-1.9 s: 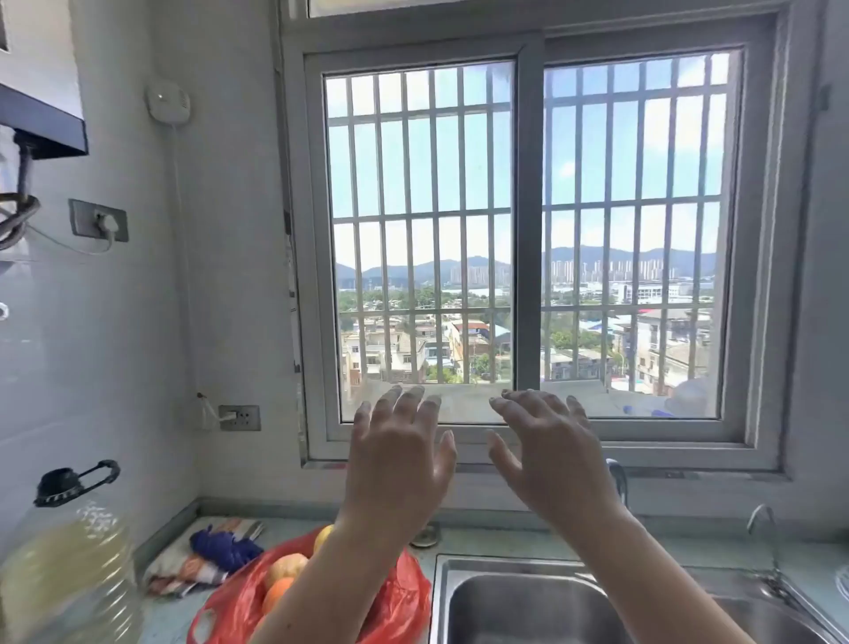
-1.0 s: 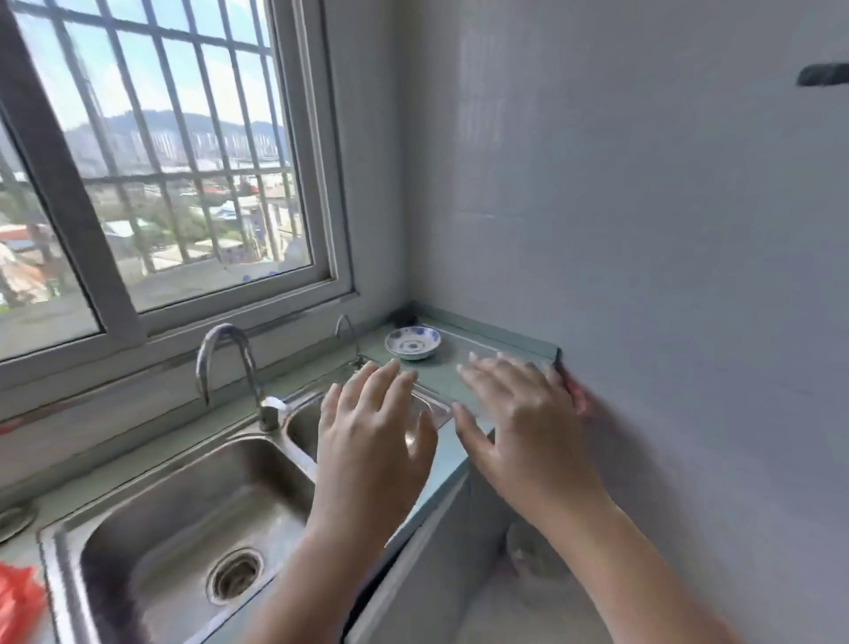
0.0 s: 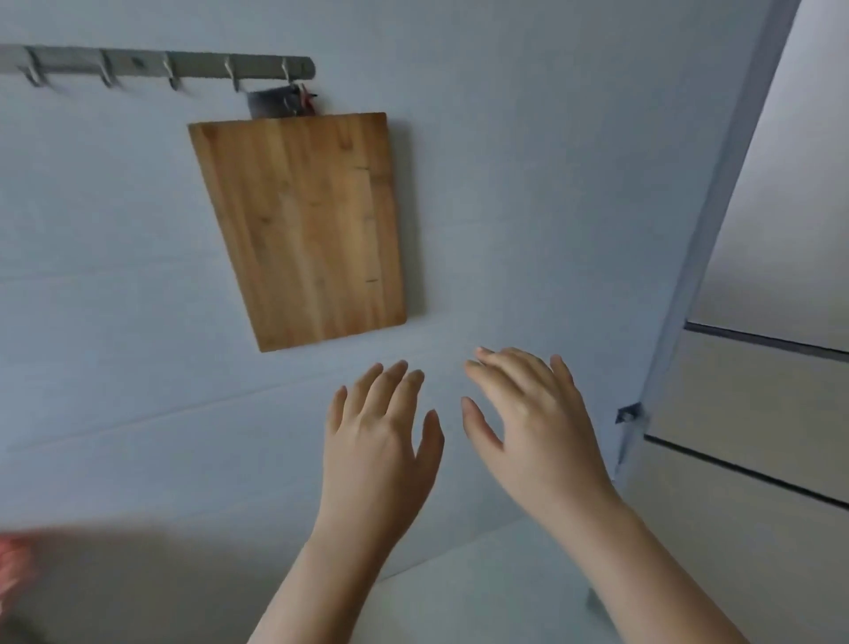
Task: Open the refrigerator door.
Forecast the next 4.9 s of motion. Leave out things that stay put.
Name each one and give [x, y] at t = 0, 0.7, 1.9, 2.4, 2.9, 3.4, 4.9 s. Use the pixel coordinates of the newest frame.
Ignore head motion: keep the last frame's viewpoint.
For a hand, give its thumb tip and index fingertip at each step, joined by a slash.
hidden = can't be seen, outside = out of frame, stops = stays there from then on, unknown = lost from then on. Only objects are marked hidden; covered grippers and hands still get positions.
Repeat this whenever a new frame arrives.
upper refrigerator door: [789, 186] [789, 186] outside outside outside outside outside
left hand: [430, 412]/[415, 380] [596, 317]/[600, 306] [721, 246]/[721, 235] [723, 252]/[719, 241] [744, 294]/[750, 270] outside outside
right hand: [472, 393]/[472, 372] [642, 320]/[651, 316] [756, 263]/[757, 260] [754, 267]/[758, 264] [775, 320]/[800, 313] outside outside

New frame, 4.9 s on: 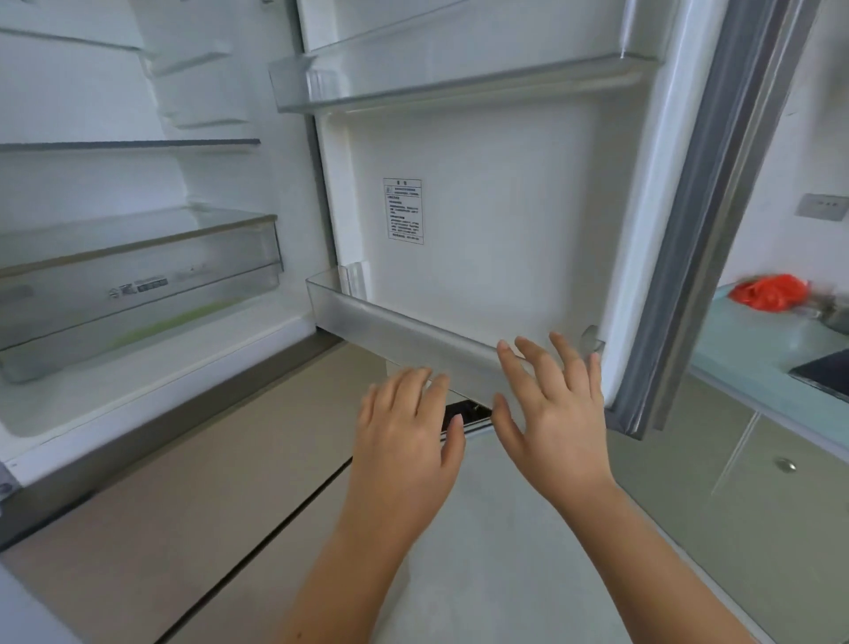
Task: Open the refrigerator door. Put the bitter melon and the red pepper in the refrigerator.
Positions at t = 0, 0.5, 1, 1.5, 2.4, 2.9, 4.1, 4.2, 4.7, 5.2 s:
upper refrigerator door: [517, 199] [516, 172] [499, 176] [559, 214] stops
left hand: [453, 410]/[440, 381] [537, 355]/[524, 337] [554, 343]/[543, 323] [723, 460]/[728, 431] unknown
right hand: [502, 389]/[507, 343] [579, 338]/[590, 303] [591, 337]/[602, 306] [791, 505]/[822, 482] unknown

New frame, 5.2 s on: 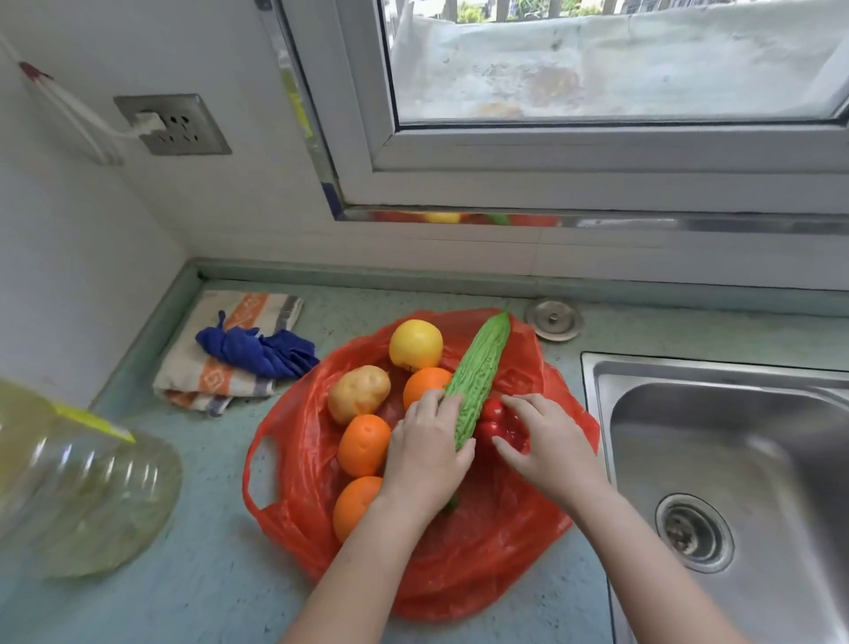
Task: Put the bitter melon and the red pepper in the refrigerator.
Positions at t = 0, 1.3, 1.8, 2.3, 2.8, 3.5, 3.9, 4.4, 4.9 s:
green bitter melon: [471, 385] [438, 398] [438, 414] [657, 500] hidden hidden hidden hidden hidden
red bell pepper: [501, 422] [488, 441] [519, 432] [805, 612] hidden hidden hidden hidden hidden
left hand: [475, 432]/[460, 382] [447, 445]/[427, 394] [452, 454]/[426, 394] [685, 599]/[659, 482] unknown
right hand: [492, 436]/[501, 393] [474, 468]/[481, 408] [501, 472]/[521, 394] outside unknown

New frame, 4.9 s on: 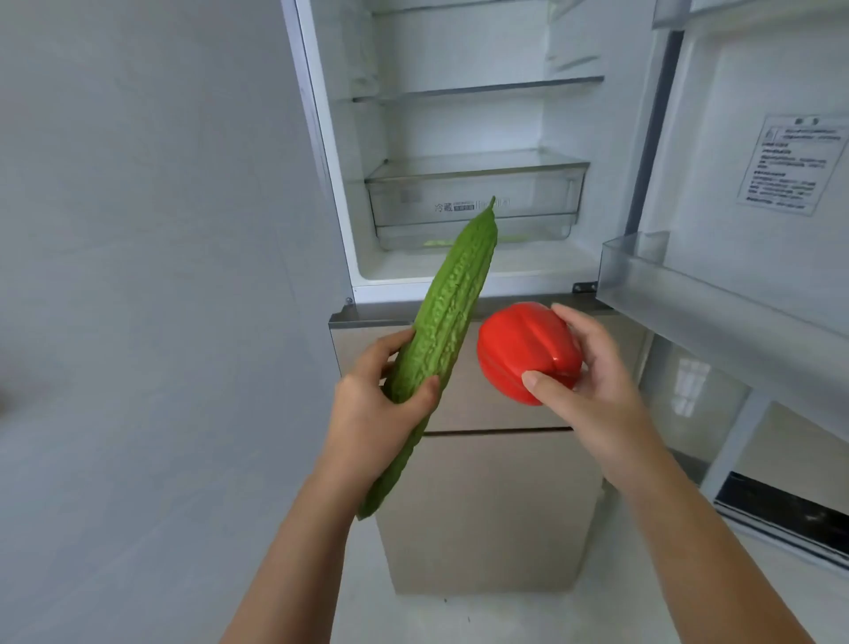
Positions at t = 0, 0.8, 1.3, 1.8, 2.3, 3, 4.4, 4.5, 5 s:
green bitter melon: [430, 359] [453, 176] [464, 144] [469, 148] [471, 149] [436, 146] stops
red bell pepper: [529, 352] [502, 179] [503, 155] [509, 140] [510, 136] [497, 133] [470, 146] stops
left hand: [436, 378]/[422, 329] [453, 194]/[457, 165] [464, 161]/[473, 140] [457, 153]/[472, 140] [462, 157]/[469, 142] [462, 117]/[462, 106] [472, 154]/[459, 119] [472, 156]/[459, 121] [464, 166]/[457, 143]
right hand: [520, 380]/[548, 304] [492, 193]/[520, 153] [494, 165]/[520, 132] [500, 150]/[524, 115] [502, 149]/[524, 114] [486, 147]/[508, 109] [491, 163]/[497, 164] [491, 164]/[496, 164] [496, 183]/[506, 180]

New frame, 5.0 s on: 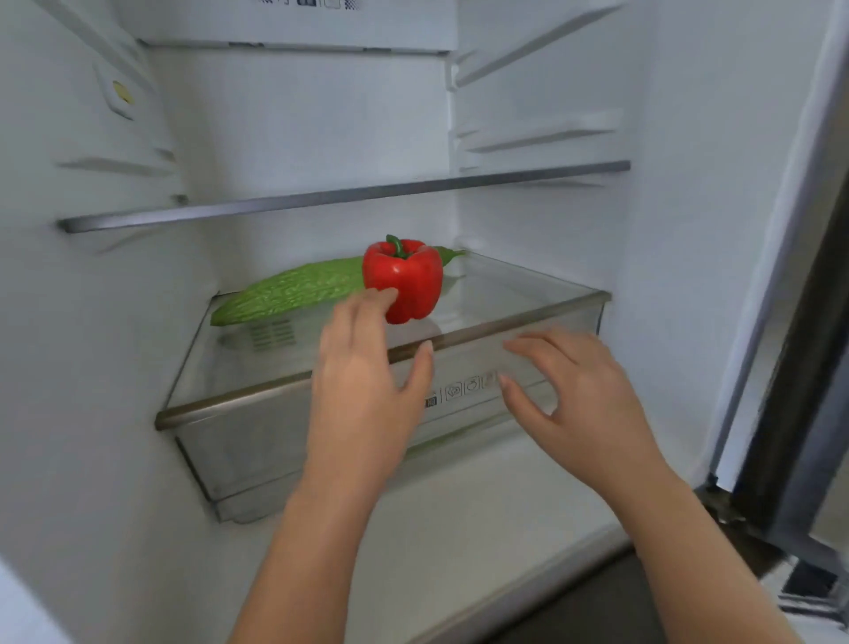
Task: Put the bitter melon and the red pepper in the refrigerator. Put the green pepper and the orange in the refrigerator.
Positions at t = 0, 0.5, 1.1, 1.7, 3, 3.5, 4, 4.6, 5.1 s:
left hand: [426, 341]/[397, 290] [732, 590]/[702, 529] unknown
right hand: [506, 370]/[508, 348] outside unknown

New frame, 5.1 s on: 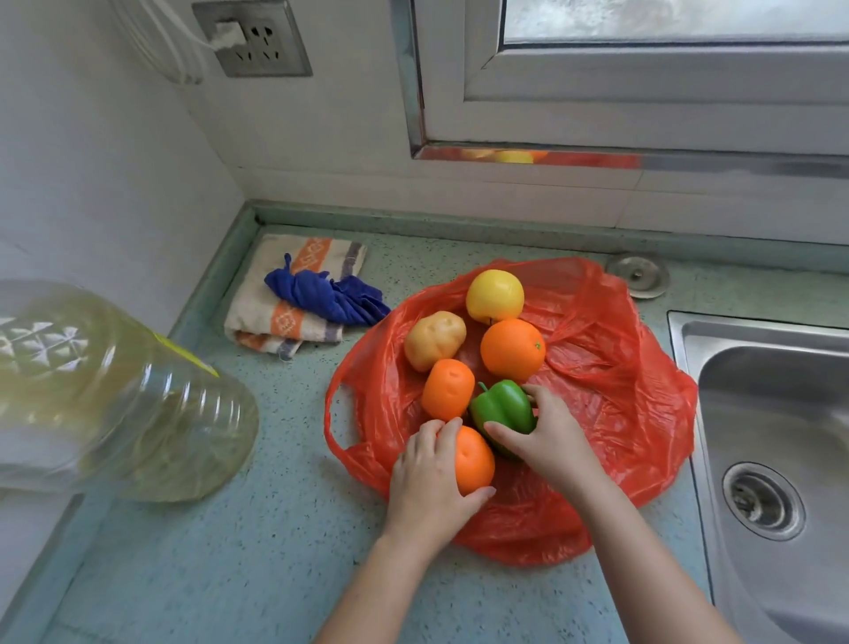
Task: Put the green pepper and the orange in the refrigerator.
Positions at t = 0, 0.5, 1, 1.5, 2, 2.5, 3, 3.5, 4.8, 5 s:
green bell pepper: [503, 414] [506, 419] [603, 422] outside hidden hidden hidden hidden hidden hidden
orange: [463, 459] [460, 460] [515, 446] outside hidden hidden hidden hidden hidden hidden
left hand: [498, 478]/[460, 404] [495, 481]/[451, 408] [566, 497]/[512, 397] outside unknown
right hand: [484, 422]/[517, 380] [485, 427]/[507, 396] [579, 448]/[638, 386] outside unknown

